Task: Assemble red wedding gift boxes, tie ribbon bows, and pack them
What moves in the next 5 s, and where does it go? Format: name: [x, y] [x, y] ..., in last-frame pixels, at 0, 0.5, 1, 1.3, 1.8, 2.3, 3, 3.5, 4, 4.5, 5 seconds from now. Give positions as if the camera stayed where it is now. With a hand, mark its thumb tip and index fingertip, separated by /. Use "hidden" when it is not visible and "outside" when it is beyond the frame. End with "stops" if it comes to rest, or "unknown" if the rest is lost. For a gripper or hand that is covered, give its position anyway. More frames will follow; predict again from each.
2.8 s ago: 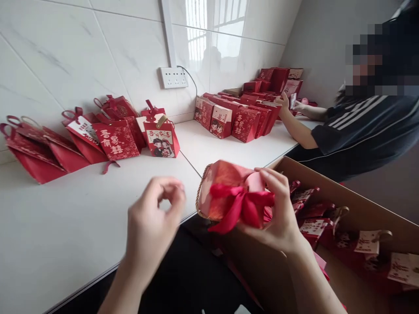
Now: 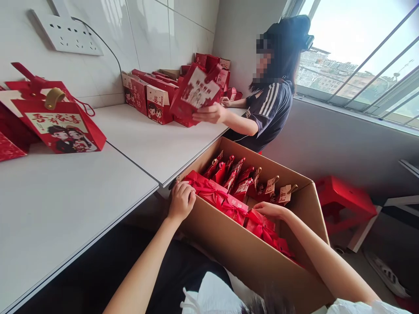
red triangular gift box with white label and clear window: [195, 94] [195, 94] [195, 94] [195, 94] [51, 156] outside outside outside outside outside outside
left hand: [192, 191]/[195, 193] [191, 193]/[195, 195] [190, 196]/[195, 194] [163, 192]/[173, 189] outside outside outside outside outside outside outside
right hand: [247, 210]/[252, 215] [242, 214]/[248, 227] unknown

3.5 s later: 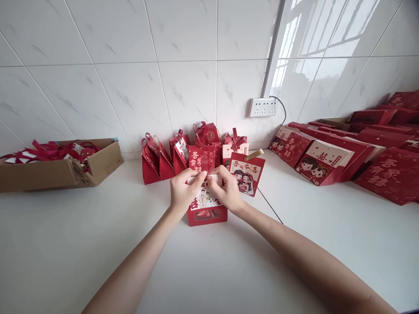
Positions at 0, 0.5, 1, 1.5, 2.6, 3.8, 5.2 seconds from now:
red triangular gift box with white label and clear window: [207, 200] [207, 199] [208, 200] [206, 200] [207, 198] [218, 196] [215, 189]
left hand: [204, 173]/[202, 180] [202, 180]/[198, 183] [203, 179]/[199, 183] [202, 178]/[199, 181] [203, 177]/[198, 179] [205, 216]/[207, 202] [190, 194]/[192, 187]
right hand: [209, 177]/[210, 180] [209, 177]/[211, 180] [210, 177]/[210, 180] [210, 177]/[211, 179] [210, 176]/[210, 178] [214, 205]/[215, 194] [228, 185]/[219, 197]

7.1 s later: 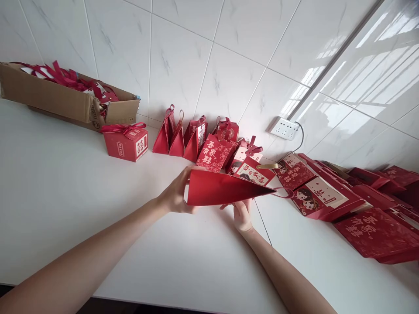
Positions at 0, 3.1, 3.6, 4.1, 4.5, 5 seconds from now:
red double-happiness gift box with ribbon: [126, 142] [126, 142] [126, 142] [126, 142] [131, 139] [134, 147]
left hand: [202, 207]/[203, 173] outside outside [262, 258]/[277, 256] [144, 157]/[109, 134] [144, 152]/[115, 137]

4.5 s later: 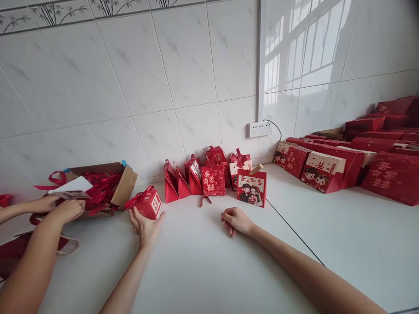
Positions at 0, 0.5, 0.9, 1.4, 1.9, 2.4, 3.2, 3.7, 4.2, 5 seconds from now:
red double-happiness gift box with ribbon: [148, 203] [152, 207] [226, 209] [229, 229] [227, 226] [227, 228] [228, 229] [221, 230] [223, 233] [227, 227]
left hand: [162, 211]/[133, 207] [160, 208]/[137, 207] [226, 224]/[216, 201] [199, 201]/[201, 202] [217, 213]/[211, 200] [214, 211]/[210, 215] [184, 196]/[188, 203] [216, 213]/[214, 215] [219, 212]/[215, 216] [221, 212]/[219, 215]
right hand: [220, 216]/[222, 224] [219, 214]/[224, 222] [246, 189]/[238, 197] [242, 191]/[244, 205] [248, 187]/[242, 201] [231, 202]/[244, 209] [233, 227]/[242, 219] [230, 223]/[228, 226] [243, 232]/[244, 239] [211, 248]/[205, 288]

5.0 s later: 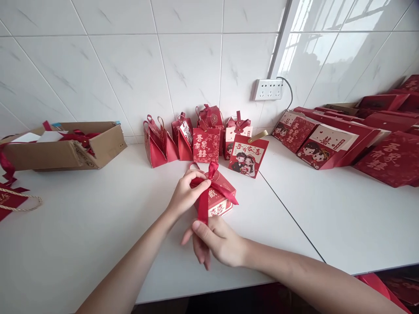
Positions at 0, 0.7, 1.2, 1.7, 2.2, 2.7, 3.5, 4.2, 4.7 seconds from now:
red double-happiness gift box with ribbon: [213, 194] [214, 204] [217, 212] [212, 195] [209, 193] [203, 195] [254, 206] [241, 199] [241, 203]
left hand: [209, 180]/[207, 182] [217, 191]/[213, 191] [207, 181]/[200, 185] [195, 171]/[191, 181] [191, 164]/[187, 176] [172, 160]/[159, 175] [248, 108]/[251, 94] [242, 177]/[233, 180] [238, 188]/[243, 191]
right hand: [193, 219]/[184, 253] [227, 213]/[221, 236] [221, 176]/[233, 187] [223, 169]/[230, 185] [226, 166]/[229, 181] [232, 171]/[237, 175] [282, 113]/[271, 107] [250, 174]/[244, 176] [248, 191]/[250, 193]

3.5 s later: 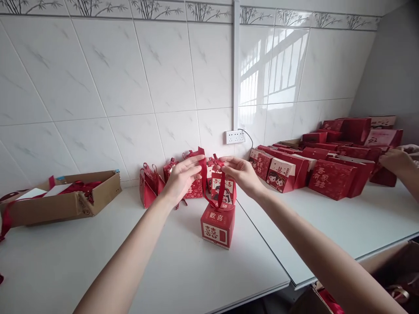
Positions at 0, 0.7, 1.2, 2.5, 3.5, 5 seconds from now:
red double-happiness gift box with ribbon: [218, 225] [220, 226] [222, 231] [233, 244] stops
left hand: [202, 166]/[206, 157] [213, 206]/[209, 209] [215, 216]/[219, 218] [224, 220]/[220, 227] [218, 209]/[213, 207] [187, 183]/[176, 195]
right hand: [220, 166]/[220, 161] [222, 203]/[217, 206] [223, 218]/[224, 219] [235, 232]/[233, 230] [250, 172]/[247, 179] [250, 175]/[246, 176]

